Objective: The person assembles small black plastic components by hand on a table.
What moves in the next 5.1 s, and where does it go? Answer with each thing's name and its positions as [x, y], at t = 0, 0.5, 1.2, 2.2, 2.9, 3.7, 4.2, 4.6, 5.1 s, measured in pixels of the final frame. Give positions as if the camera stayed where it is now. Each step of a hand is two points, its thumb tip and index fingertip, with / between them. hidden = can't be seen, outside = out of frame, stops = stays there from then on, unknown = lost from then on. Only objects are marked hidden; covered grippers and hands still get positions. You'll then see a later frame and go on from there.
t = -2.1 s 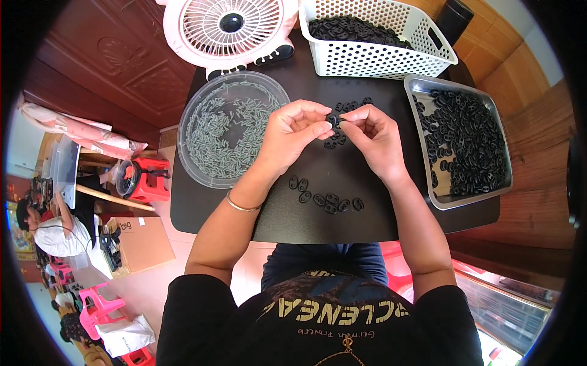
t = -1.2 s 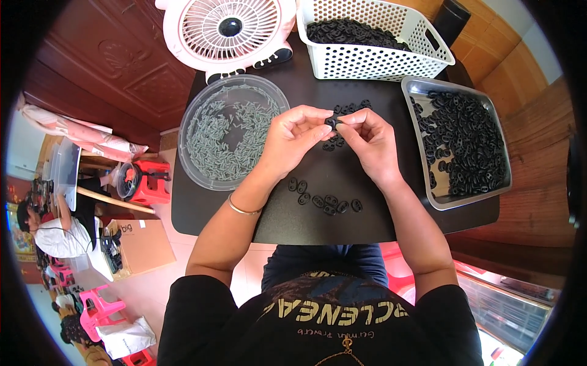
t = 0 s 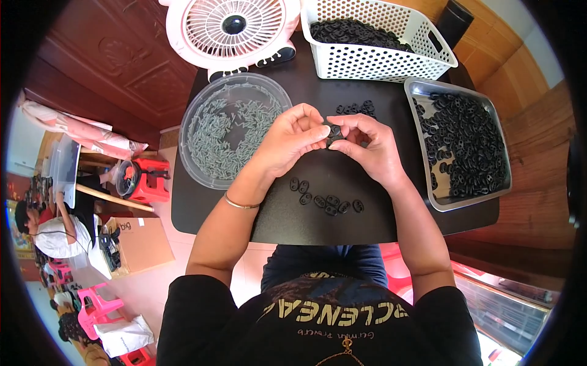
black oval plastic shell: [306, 199] [306, 199] [306, 199] [316, 192] stops
small black plastic insert: hidden hidden hidden [342, 138] [346, 124] [346, 118] [344, 116] [342, 120] [337, 124]
tiny gray metal springs: hidden hidden hidden hidden hidden hidden [241, 107] [326, 124] [330, 126]
left hand: [327, 123]/[321, 118] [328, 131]/[313, 129] [331, 134]/[322, 126] [316, 184]/[322, 166] [227, 108]/[226, 106] [233, 130]/[232, 125] [243, 110]/[240, 107] [325, 126]/[327, 118] [329, 127]/[326, 110]
right hand: [337, 144]/[335, 120] [334, 148]/[336, 133] [337, 137]/[340, 120] [350, 142]/[352, 133] [353, 126]/[354, 119] [352, 124]/[350, 113] [353, 119]/[349, 112] [349, 120]/[343, 113] [342, 126]/[340, 111]

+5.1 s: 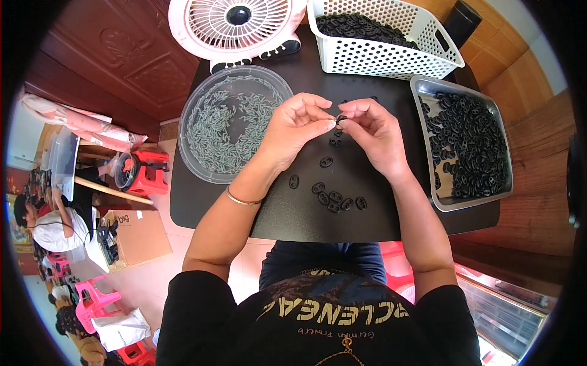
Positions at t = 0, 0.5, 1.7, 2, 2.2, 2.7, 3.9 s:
black oval plastic shell: [327, 162] [327, 162] [327, 162] [327, 162] [327, 162] [336, 146] [331, 119]
small black plastic insert: [341, 119] [339, 121] [342, 120] [344, 114] [357, 103] [353, 109] [346, 116]
tiny gray metal springs: [335, 121] [334, 123] [337, 121] [340, 114] [352, 103] [349, 109] [340, 116]
left hand: [333, 121]/[330, 104] [334, 126]/[332, 101] [334, 120]/[332, 118] [331, 121]/[325, 117] [333, 156]/[332, 140] [335, 150]/[334, 144] [331, 121]/[330, 109]
right hand: [347, 121]/[344, 106] [346, 124]/[345, 117] [349, 120]/[352, 113] [351, 116]/[346, 105] [363, 106]/[358, 97] [359, 108]/[355, 102] [350, 118]/[348, 109]

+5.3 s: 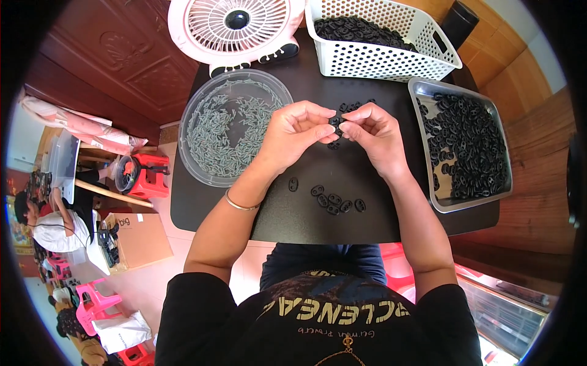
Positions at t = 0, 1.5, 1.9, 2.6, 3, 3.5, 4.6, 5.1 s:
black oval plastic shell: [335, 122] [336, 136] [337, 135] [371, 14] hidden hidden hidden hidden
small black plastic insert: hidden hidden hidden [337, 137] [337, 137] [338, 134] [345, 121] [341, 124]
left hand: [333, 125]/[335, 112] [332, 129]/[324, 121] [331, 130]/[317, 124] [240, 117]/[238, 113] [241, 121]/[241, 118] [230, 111]/[229, 107] [337, 128]/[336, 108] [338, 129]/[336, 108]
right hand: [348, 123]/[350, 118] [339, 146]/[336, 127] [337, 142]/[339, 126] [369, 18]/outside [365, 88]/[364, 69] [353, 130]/[349, 122] [352, 121]/[347, 115] [349, 125]/[347, 118]

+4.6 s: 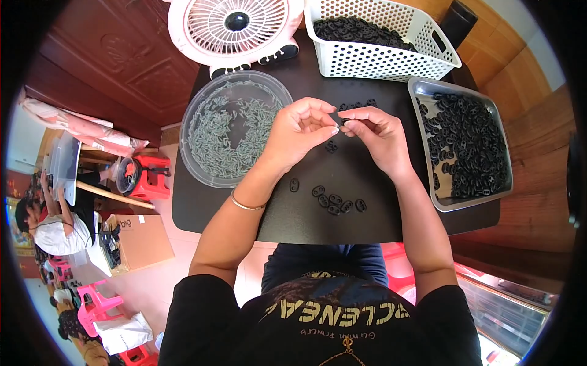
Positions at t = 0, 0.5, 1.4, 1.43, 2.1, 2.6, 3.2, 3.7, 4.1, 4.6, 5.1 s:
black oval plastic shell: [294, 185] [294, 185] [294, 185] [294, 185] [294, 185] [294, 185] [294, 185] [299, 184] [336, 149] [340, 113] [339, 114]
small black plastic insert: [345, 122] [341, 125] [344, 118] [344, 118] [346, 118] [344, 119] [363, 103] [361, 103] [361, 105] [354, 110] [349, 114]
tiny gray metal springs: [338, 127] [337, 129] [338, 119] [338, 119] [340, 120] [340, 122] [356, 104] [354, 103] [353, 105] [347, 111] hidden
left hand: [337, 128]/[336, 109] [338, 130]/[336, 109] [338, 120]/[338, 124] [338, 120]/[337, 123] [339, 122]/[337, 116] [338, 124]/[339, 125] [332, 142]/[340, 131] [299, 189]/[300, 173] [334, 154]/[333, 148] [338, 115]/[344, 102] [337, 117]/[339, 104]
right hand: [352, 121]/[347, 116] [349, 125]/[347, 118] [354, 118]/[349, 113] [354, 119]/[349, 113] [353, 118]/[350, 113] [350, 121]/[348, 115] [370, 105]/[365, 95] [366, 106]/[361, 96] [364, 107]/[359, 97] [361, 111]/[354, 103] [356, 117]/[352, 108]

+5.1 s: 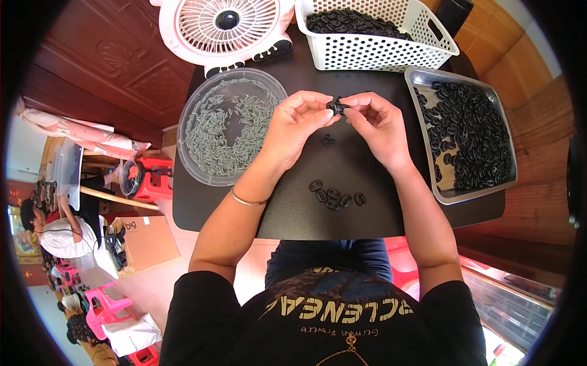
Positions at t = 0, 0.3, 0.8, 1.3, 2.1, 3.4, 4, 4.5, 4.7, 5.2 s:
black oval plastic shell: [333, 108] [334, 109] [335, 112] [336, 109] [337, 113] [335, 125] [333, 127] [335, 130] [330, 125] hidden
left hand: [331, 110]/[333, 98] [334, 113]/[336, 98] [336, 117]/[337, 101] [334, 114]/[335, 100] [335, 118]/[337, 105] [328, 118]/[317, 116] [327, 118]/[318, 113] [331, 124]/[324, 118] [330, 120]/[325, 113] [231, 108]/[228, 104]
right hand: [351, 110]/[347, 101] [352, 112]/[348, 103] [350, 112]/[347, 106] [350, 113]/[347, 105] [349, 116]/[349, 110] [336, 135]/[336, 115] [335, 136]/[335, 117] [336, 137]/[337, 122] [333, 134]/[333, 118] [369, 18]/outside

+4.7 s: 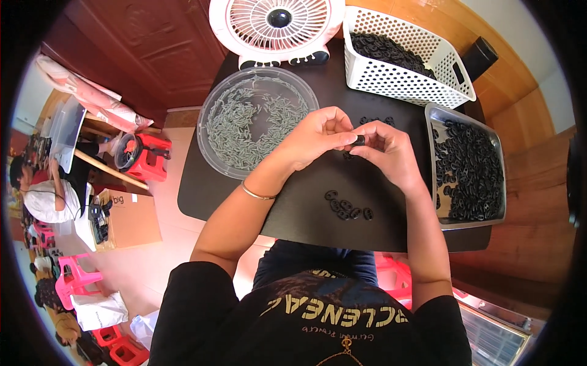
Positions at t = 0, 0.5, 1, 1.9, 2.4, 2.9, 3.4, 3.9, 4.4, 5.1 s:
small black plastic insert: [351, 153] [351, 153] [351, 153] [358, 143] [363, 138] [363, 131] stops
left hand: [357, 135]/[353, 128] [262, 103]/[260, 98] [266, 117]/[268, 114] [363, 129]/[364, 121] [353, 127]/[356, 124] [357, 129]/[359, 113] [357, 130]/[357, 110] [360, 130]/[361, 105] [359, 125]/[356, 133] [360, 126]/[358, 125]
right hand: [356, 148]/[358, 134] [412, 54]/[426, 31] [375, 128]/[373, 117] [356, 159]/[356, 149] [364, 142]/[365, 131] [369, 133]/[369, 124] stops

